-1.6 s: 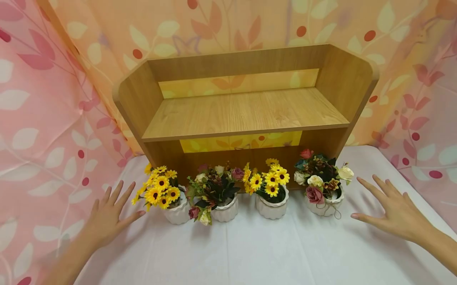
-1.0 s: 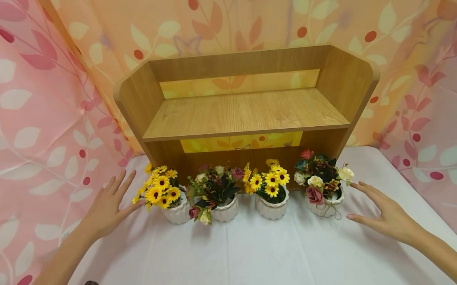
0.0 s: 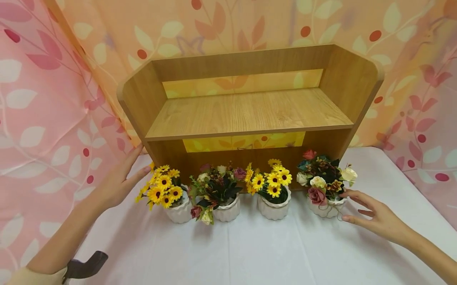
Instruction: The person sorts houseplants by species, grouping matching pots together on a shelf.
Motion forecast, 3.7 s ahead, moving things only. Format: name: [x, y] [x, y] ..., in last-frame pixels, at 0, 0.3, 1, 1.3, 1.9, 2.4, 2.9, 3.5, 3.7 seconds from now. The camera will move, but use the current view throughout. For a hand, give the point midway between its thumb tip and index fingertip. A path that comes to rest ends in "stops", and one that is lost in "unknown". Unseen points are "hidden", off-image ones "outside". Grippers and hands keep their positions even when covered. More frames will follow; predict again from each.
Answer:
white pot with pink, blue and cream roses: [326, 186] [326, 186] [326, 186] [326, 186] [327, 188] [331, 190] [335, 188] [336, 175] [338, 170]
left hand: [144, 155] [145, 139] [146, 125] [147, 128] stops
right hand: [344, 207] [342, 208] [338, 208] [337, 207] [342, 208] [348, 211] [354, 212] [362, 201] [365, 196]

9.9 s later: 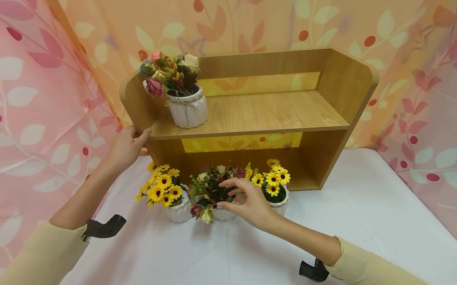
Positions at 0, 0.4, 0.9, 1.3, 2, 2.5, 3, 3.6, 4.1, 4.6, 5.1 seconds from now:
white pot with mauve and cream roses: [219, 194] [219, 194] [219, 194] [219, 194] [220, 193] [215, 196] [214, 193] [217, 187] [219, 177] [218, 162] [221, 139]
right hand: [218, 197] [221, 207] [222, 212] [223, 213] [223, 212] [221, 212] [221, 210] [225, 204] [229, 198] [230, 183] [236, 158]

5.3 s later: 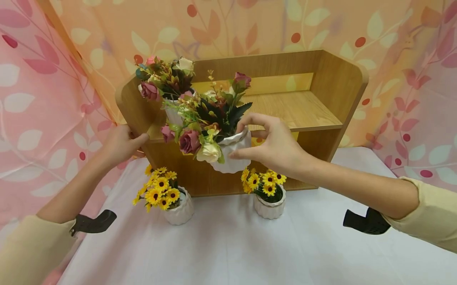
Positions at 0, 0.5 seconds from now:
white pot with mauve and cream roses: [218, 127] [228, 100]
right hand: [234, 146] [243, 118]

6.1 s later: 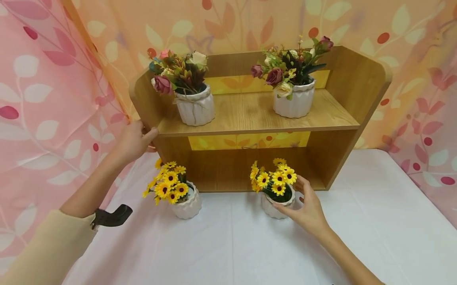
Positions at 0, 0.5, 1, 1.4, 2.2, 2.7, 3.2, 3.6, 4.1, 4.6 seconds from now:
white pot with small sunflower bunch: [276, 189] [276, 189] [276, 190] [275, 188] [255, 179] [241, 174] [231, 168] [223, 163] [219, 162] [219, 161]
right hand: [286, 191] [284, 195] [283, 198] [282, 196] [262, 187] [247, 180] [237, 174] [229, 170] [223, 168] [225, 168]

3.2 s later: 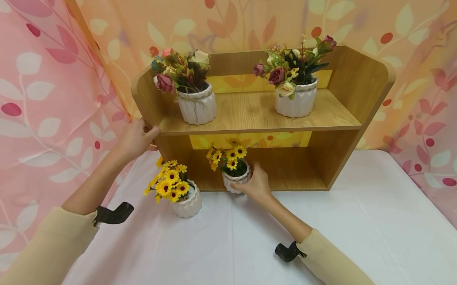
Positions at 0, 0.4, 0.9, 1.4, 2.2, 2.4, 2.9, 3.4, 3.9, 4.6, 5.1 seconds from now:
white pot with small sunflower bunch: [232, 167] [225, 162] [220, 161] stops
white pot with full sunflower bunch: [177, 189] [177, 189] [177, 189] [177, 189] [177, 189] [177, 189] [177, 189] [177, 189] [177, 189] [185, 196] [193, 197]
right hand: [238, 173] [230, 169] [224, 167] [226, 168] [218, 184] [211, 189] [194, 195] [186, 196] [184, 196] [193, 203] [201, 205]

